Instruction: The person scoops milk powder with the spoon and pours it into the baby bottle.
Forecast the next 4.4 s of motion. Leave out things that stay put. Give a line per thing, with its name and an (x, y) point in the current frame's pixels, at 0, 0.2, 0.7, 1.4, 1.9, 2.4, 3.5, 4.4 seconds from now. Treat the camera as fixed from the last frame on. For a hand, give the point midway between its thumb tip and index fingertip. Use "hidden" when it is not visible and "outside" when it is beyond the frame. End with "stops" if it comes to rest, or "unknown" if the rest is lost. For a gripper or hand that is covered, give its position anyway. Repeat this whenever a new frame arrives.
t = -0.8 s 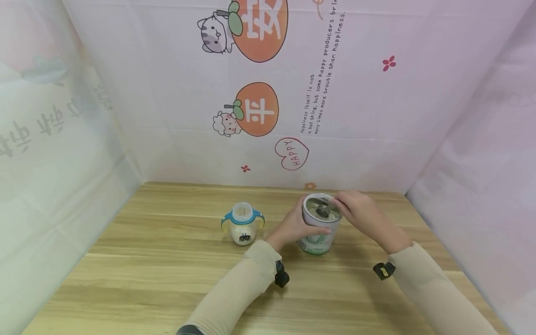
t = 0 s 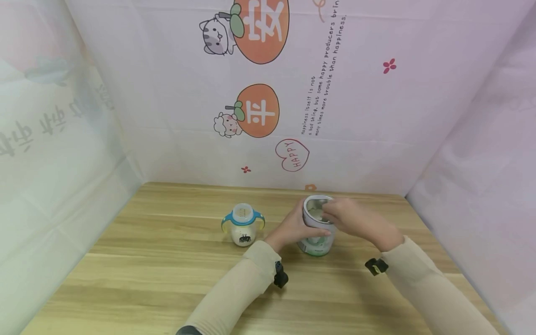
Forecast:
metal measuring spoon: (325, 214) (324, 215) (325, 213) (329, 206) (330, 204) (332, 207) stops
right hand: (329, 218) (330, 219) (333, 211) (343, 199) (347, 200) (351, 203) (356, 205) (356, 203)

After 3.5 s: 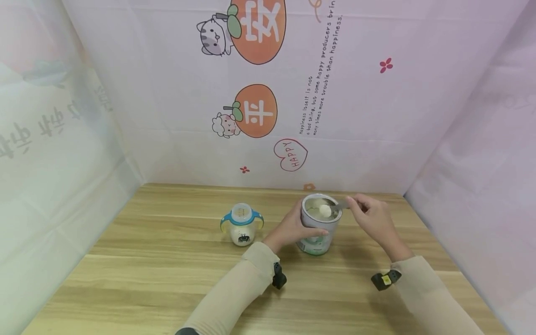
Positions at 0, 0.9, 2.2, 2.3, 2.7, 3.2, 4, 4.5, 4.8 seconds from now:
metal measuring spoon: (335, 207) (333, 206) (330, 198) (330, 197) (325, 194) (314, 192) (291, 191) (281, 191) (275, 192)
left hand: (326, 214) (326, 214) (324, 212) (321, 211) (315, 207) (297, 199) (260, 201) (252, 213) (253, 215)
right hand: (354, 204) (354, 202) (354, 196) (354, 196) (348, 191) (338, 188) (316, 188) (302, 185) (296, 185)

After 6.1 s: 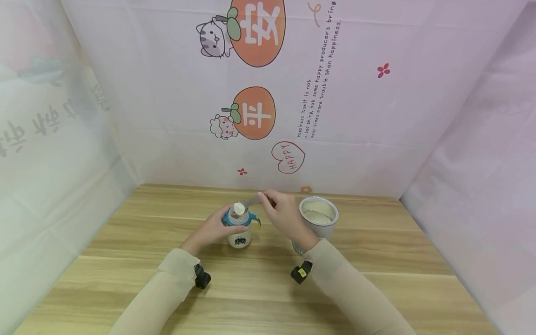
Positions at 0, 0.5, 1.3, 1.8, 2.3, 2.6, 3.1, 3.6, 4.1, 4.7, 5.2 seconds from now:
metal measuring spoon: (249, 204) (246, 210) (245, 214) (246, 214) (245, 215) (246, 213) (248, 206) (255, 200) (273, 198) (294, 198) (309, 200)
left hand: (249, 216) (250, 217) (249, 217) (249, 217) (249, 216) (249, 217) (249, 215) (249, 216) (249, 217) (251, 216) (262, 210)
right hand: (264, 199) (256, 207) (259, 222) (259, 221) (259, 221) (260, 218) (264, 208) (274, 200) (294, 197) (311, 191) (331, 195)

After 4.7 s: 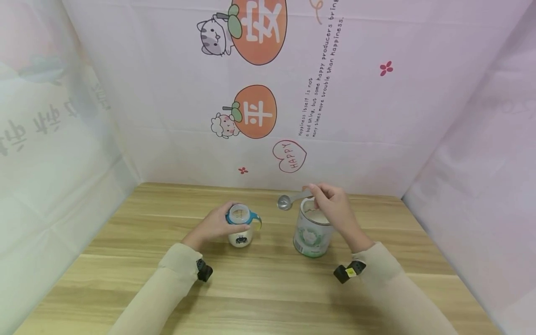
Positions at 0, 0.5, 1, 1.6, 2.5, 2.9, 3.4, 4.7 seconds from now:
metal measuring spoon: (295, 197) (310, 199) (323, 203) (328, 207) (327, 211) (325, 211) (317, 213) (319, 210)
left hand: (252, 215) (264, 209) (291, 208) (321, 215) stops
right hand: (313, 190) (333, 195) (345, 198) (349, 203) (339, 201) (335, 210) (324, 212) (332, 199)

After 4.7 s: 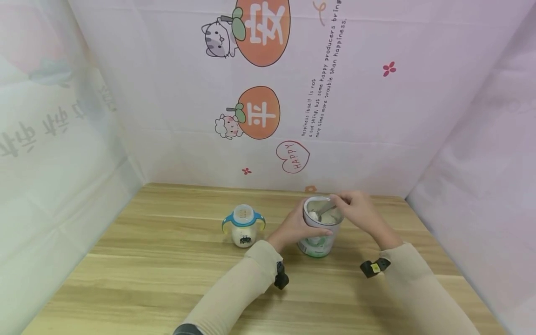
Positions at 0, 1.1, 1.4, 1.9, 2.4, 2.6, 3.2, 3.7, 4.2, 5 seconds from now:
metal measuring spoon: (322, 210) (331, 206) (330, 203) (328, 200) (320, 198) (315, 198) (302, 196) (290, 196) (278, 197) (258, 200)
left hand: (329, 214) (330, 214) (330, 214) (321, 209) (312, 206) (309, 206) (289, 201) (261, 206) (254, 216) (253, 216)
right hand: (335, 199) (350, 197) (352, 199) (350, 197) (341, 194) (336, 194) (323, 193) (313, 192) (299, 193) (278, 193)

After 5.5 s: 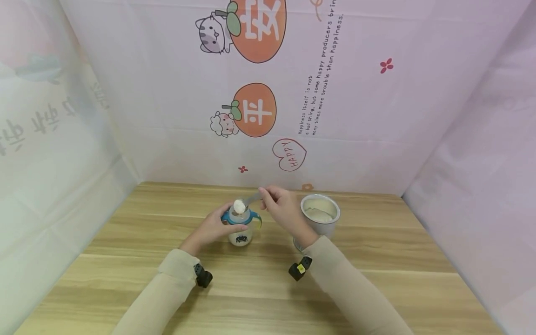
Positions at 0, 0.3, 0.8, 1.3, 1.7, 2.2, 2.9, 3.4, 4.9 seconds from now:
metal measuring spoon: (249, 201) (247, 204) (245, 209) (246, 213) (246, 212) (247, 213) (251, 205) (256, 197) (314, 199)
right hand: (264, 195) (261, 198) (256, 211) (257, 216) (259, 219) (259, 220) (264, 204) (274, 193) (336, 194)

